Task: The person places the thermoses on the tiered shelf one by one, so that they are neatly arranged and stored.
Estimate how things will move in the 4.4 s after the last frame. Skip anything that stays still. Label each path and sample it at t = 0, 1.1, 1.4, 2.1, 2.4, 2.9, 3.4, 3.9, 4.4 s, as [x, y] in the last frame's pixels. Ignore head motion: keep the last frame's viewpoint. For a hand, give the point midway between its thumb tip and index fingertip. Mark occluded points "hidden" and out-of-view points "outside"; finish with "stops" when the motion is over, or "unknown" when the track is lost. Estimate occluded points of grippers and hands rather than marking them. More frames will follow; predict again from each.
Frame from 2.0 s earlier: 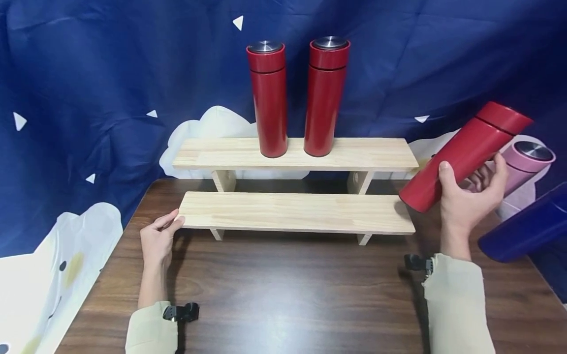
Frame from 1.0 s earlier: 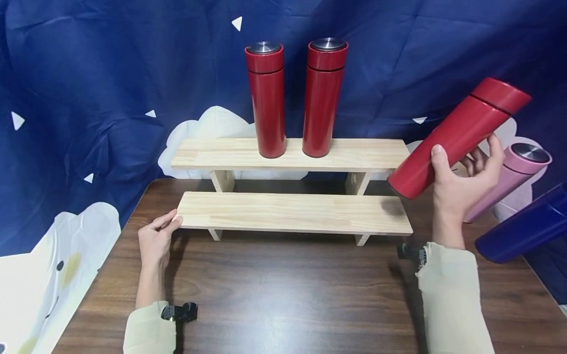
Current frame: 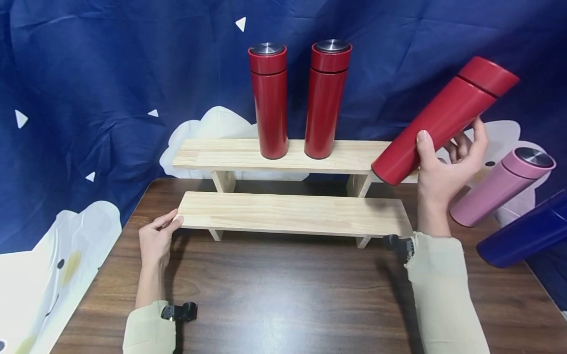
red thermos: [442, 122] [408, 104] [401, 103] [388, 103] stops
right hand: [454, 123] [416, 106] [409, 103] [395, 102] [394, 103] [398, 110] [417, 130] [438, 140] [464, 149]

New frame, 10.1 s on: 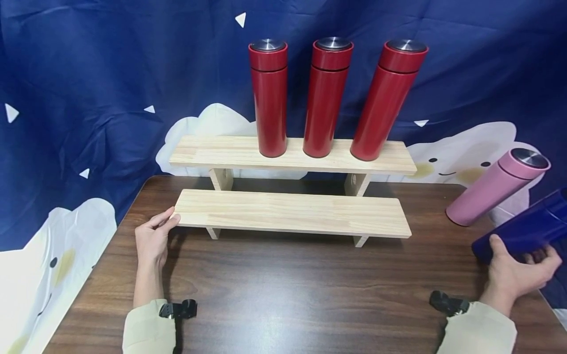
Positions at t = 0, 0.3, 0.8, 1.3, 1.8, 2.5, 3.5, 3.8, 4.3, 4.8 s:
dark blue thermos: [526, 226] [526, 226] [519, 218] [518, 204] [505, 190] [489, 179] [441, 169] [432, 168] [423, 167] [406, 166]
right hand: [523, 238] [523, 238] [519, 229] [514, 214] [494, 201] [468, 193] [427, 184] [418, 182] [410, 182] [395, 181]

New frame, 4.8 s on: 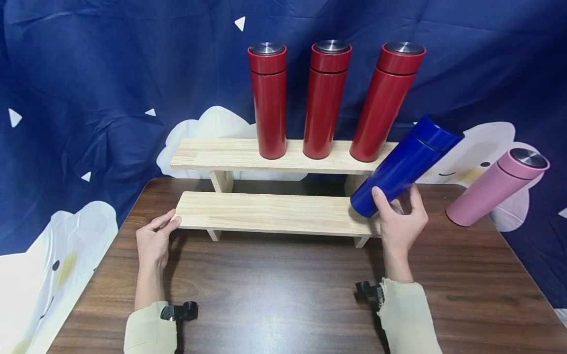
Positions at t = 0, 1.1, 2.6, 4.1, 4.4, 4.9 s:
dark blue thermos: [405, 167] [352, 164] [301, 168] [296, 169] stops
right hand: [394, 182] [347, 180] [305, 183] [303, 185] [308, 186] [331, 183]

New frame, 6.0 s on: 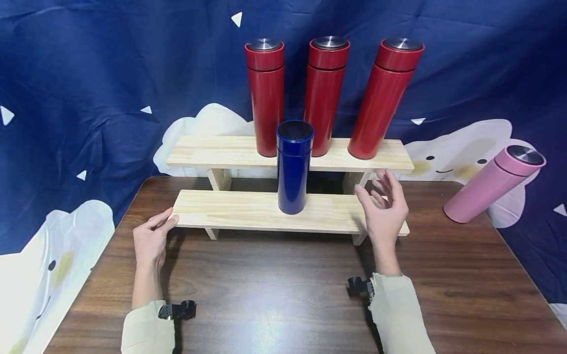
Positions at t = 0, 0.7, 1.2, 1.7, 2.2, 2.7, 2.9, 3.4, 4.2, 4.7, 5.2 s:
right hand: [378, 178] [419, 181] [444, 186] [471, 193] [488, 199] [495, 204] [494, 203] [494, 199] [482, 193] stops

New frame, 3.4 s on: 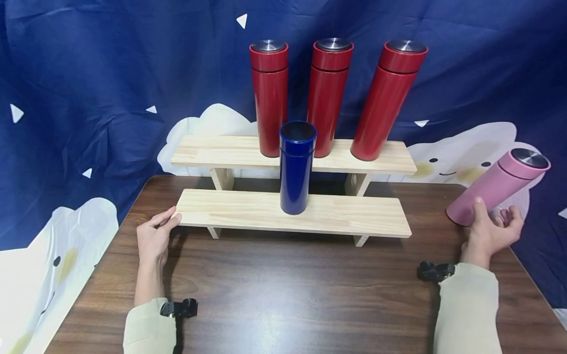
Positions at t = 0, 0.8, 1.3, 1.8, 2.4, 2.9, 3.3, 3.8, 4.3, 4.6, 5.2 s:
pink thermos: [498, 187] [497, 186] [498, 186] [498, 185] [500, 188] [496, 184] [498, 182] [496, 177] [491, 171] [486, 167] [457, 170]
right hand: [498, 201] [485, 196] [485, 196] [485, 197] [487, 198] [483, 196] [485, 193] [483, 188] [476, 183] [470, 182] [445, 185]

